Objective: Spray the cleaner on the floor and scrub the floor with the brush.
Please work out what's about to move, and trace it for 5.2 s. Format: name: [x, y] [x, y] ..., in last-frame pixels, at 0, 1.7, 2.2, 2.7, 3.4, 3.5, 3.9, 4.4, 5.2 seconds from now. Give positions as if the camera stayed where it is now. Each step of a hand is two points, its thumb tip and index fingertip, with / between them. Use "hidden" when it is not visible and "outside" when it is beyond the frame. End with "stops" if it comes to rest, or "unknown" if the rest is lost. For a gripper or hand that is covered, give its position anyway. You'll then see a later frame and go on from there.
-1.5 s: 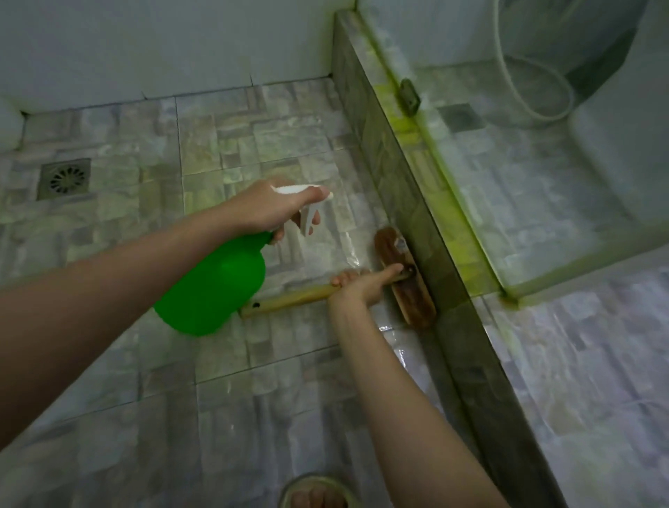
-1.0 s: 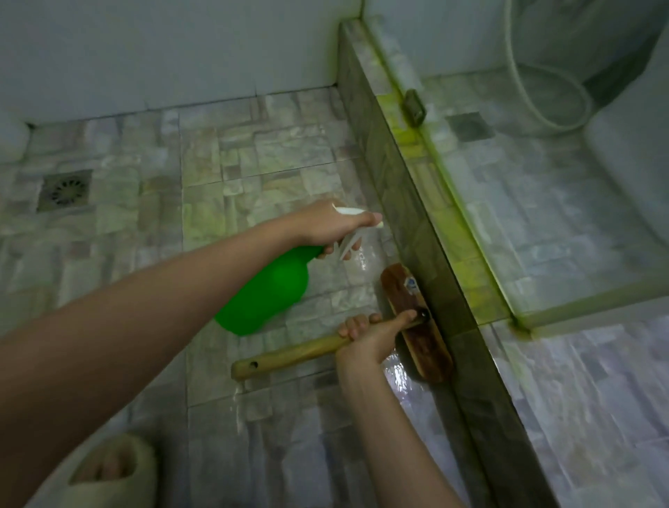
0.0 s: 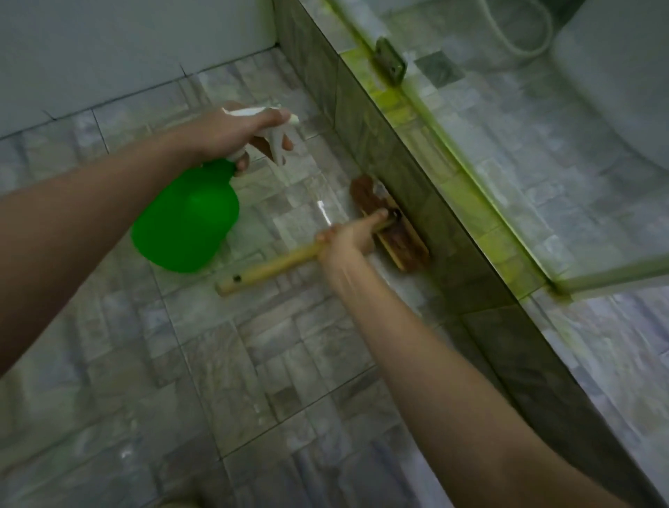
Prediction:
green spray bottle with white trigger: [195, 208] [74, 227] [46, 219] [16, 211] outside outside outside outside outside
wooden scrub brush with handle: [390, 221] hidden hidden [257, 122] [219, 45] [224, 51] [218, 52] [108, 89] outside
left hand: [287, 109]/[290, 140] [58, 68]/[119, 105] unknown

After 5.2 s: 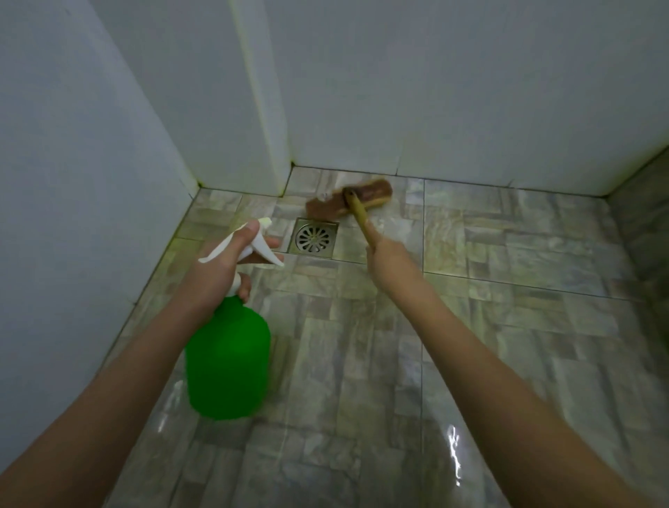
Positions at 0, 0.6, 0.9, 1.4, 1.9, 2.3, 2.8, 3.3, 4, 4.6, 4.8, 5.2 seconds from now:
green spray bottle with white trigger: [229, 346] [282, 351] [301, 357] [333, 366] [368, 360] [397, 362] [438, 407] [413, 464] [375, 483] [312, 461] [286, 451] [264, 458]
wooden scrub brush with handle: [350, 199] [428, 204] [478, 233] [531, 228] [573, 213] [596, 217] [636, 307] [666, 381] [489, 314] [457, 310] [392, 265] [344, 245]
left hand: [251, 216]/[277, 222] [325, 223]/[347, 246] [361, 235]/[362, 261] [416, 257]/[405, 295] [451, 245]/[448, 279] [469, 247]/[472, 273] [543, 301]/[536, 326] [500, 345]/[492, 361] [432, 328]/[451, 355] [340, 304]/[365, 309] [311, 295]/[329, 309] [279, 293]/[308, 320]
right hand: [378, 251]/[365, 207] [456, 247]/[431, 198] [501, 286]/[487, 234] [555, 272]/[535, 225] [600, 236]/[580, 216] [624, 250]/[612, 234] outside outside [557, 366]/[525, 326] [543, 333]/[502, 310] [453, 285]/[431, 268] [399, 262]/[376, 245]

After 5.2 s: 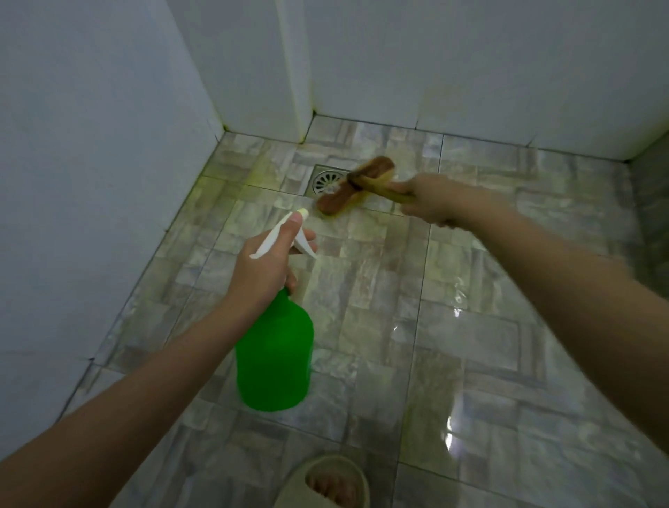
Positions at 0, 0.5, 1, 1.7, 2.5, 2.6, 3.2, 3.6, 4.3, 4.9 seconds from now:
green spray bottle with white trigger: [276, 339] [289, 324] [320, 318] [365, 311] [334, 293] [327, 296] [269, 299] [251, 314] [265, 341] [278, 348]
wooden scrub brush with handle: [356, 184] [363, 176] [491, 197] [591, 237] [500, 201] [489, 172] [396, 149] [359, 164] [468, 232] [407, 251]
left hand: [295, 208]/[319, 236] [321, 196]/[343, 220] [373, 195]/[383, 225] [409, 192]/[436, 206] [366, 181]/[386, 189] [358, 181]/[378, 186] [290, 182]/[311, 199] [266, 191]/[292, 209] [298, 214]/[317, 228] [306, 222]/[327, 231]
right hand: [406, 203]/[386, 187] [406, 202]/[383, 178] [527, 241]/[514, 214] [619, 291]/[611, 269] [523, 255]/[505, 194] [509, 221]/[494, 163] [407, 193]/[403, 158] [382, 204]/[370, 158] [534, 274]/[511, 239] [462, 270]/[419, 243]

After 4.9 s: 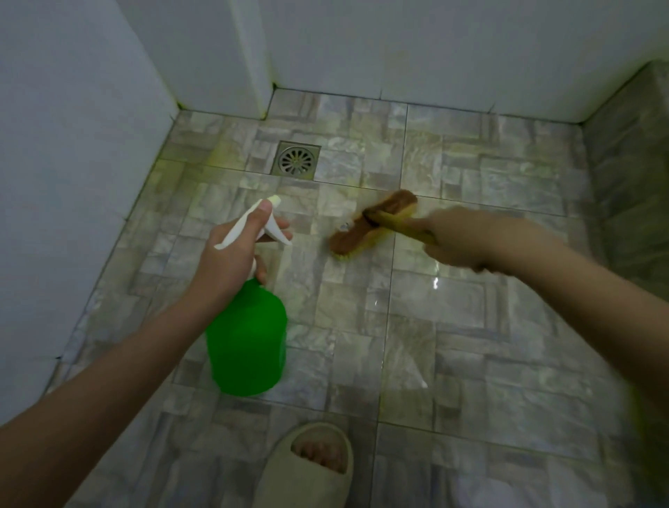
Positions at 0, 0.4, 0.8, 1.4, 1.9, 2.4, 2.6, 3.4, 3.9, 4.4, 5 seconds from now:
green spray bottle with white trigger: [248, 326] [206, 347] [186, 360] [58, 449] outside outside outside [11, 386] outside outside outside
wooden scrub brush with handle: [373, 222] [349, 220] [297, 202] [265, 237] [180, 250] [211, 224] [200, 241] [135, 266] [129, 177] [141, 159] [201, 145]
left hand: [266, 197]/[289, 205] [207, 208]/[234, 213] [204, 204]/[227, 218] [85, 266]/[122, 278] outside outside/[1, 262] outside outside/[40, 281] outside/[22, 271] outside/[10, 246] outside/[8, 232]
right hand: [426, 237]/[384, 213] [409, 244]/[352, 211] [339, 200]/[330, 197] [316, 235]/[318, 237] [196, 302]/[194, 237] [217, 280]/[223, 223] [210, 295]/[205, 227] [157, 323]/[139, 267] [193, 184]/[177, 167] [204, 155]/[182, 140] [265, 149]/[245, 134]

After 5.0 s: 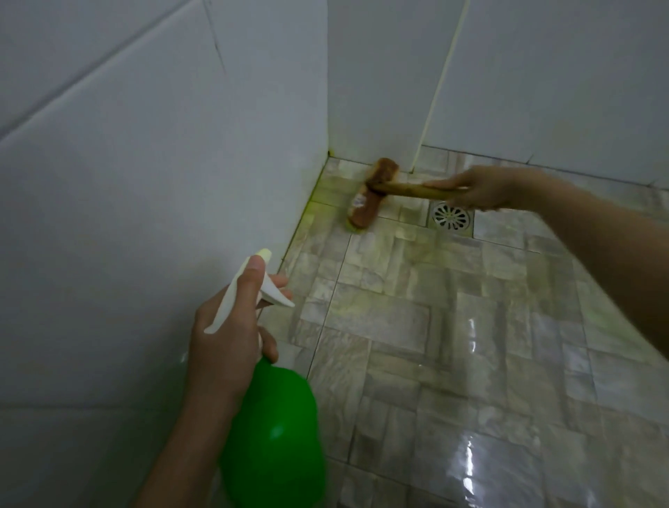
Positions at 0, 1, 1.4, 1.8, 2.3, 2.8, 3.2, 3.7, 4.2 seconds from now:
green spray bottle with white trigger: [272, 416] [256, 423] [263, 420] [278, 405] [286, 426] [245, 457] outside outside [260, 495]
wooden scrub brush with handle: [373, 192] [306, 227] [383, 195] [365, 192] [384, 198] [326, 224] [292, 278] [304, 279] [401, 263]
left hand: [248, 254]/[289, 272] [239, 271]/[271, 289] [239, 270]/[276, 288] [254, 271]/[290, 285] [272, 256]/[313, 278] [231, 268]/[274, 287] [222, 294]/[265, 312] [233, 306]/[276, 326] [269, 287]/[307, 304]
right hand: [447, 202]/[424, 185] [381, 229]/[358, 213] [445, 185]/[422, 178] [427, 202]/[406, 187] [445, 216]/[424, 199] [389, 238]/[369, 221] [364, 292]/[337, 272] [373, 302]/[347, 279] [418, 314]/[407, 251]

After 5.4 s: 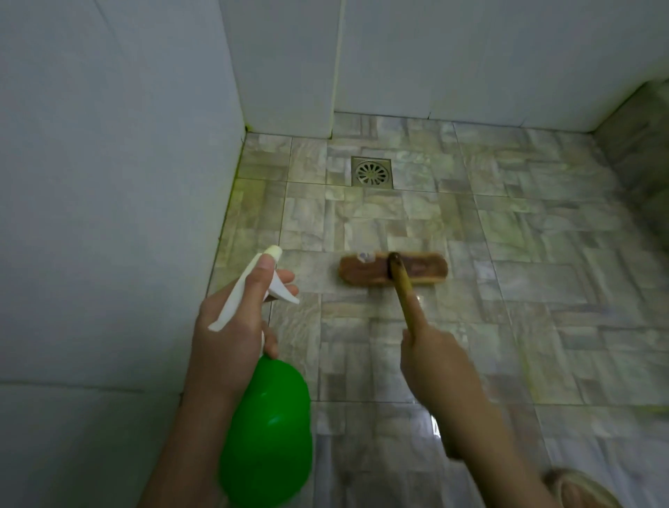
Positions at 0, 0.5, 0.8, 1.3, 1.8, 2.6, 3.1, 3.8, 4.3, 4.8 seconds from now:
green spray bottle with white trigger: [269, 411] [305, 428] [347, 440] [408, 421] [447, 478] [525, 427] [647, 481] outside [643, 452] [585, 455]
wooden scrub brush with handle: [394, 268] [436, 336] [448, 244] [490, 252] [594, 380] [655, 384] outside outside outside [662, 339]
left hand: [267, 240]/[293, 261] [310, 254]/[347, 275] [372, 265]/[396, 281] [485, 254]/[503, 290] [564, 338]/[540, 372] outside/[615, 341] outside outside outside [641, 320]/[611, 352]
right hand: [405, 336]/[403, 272] [454, 413]/[451, 337] [477, 291]/[460, 240] [571, 294]/[544, 263] outside outside outside outside outside outside

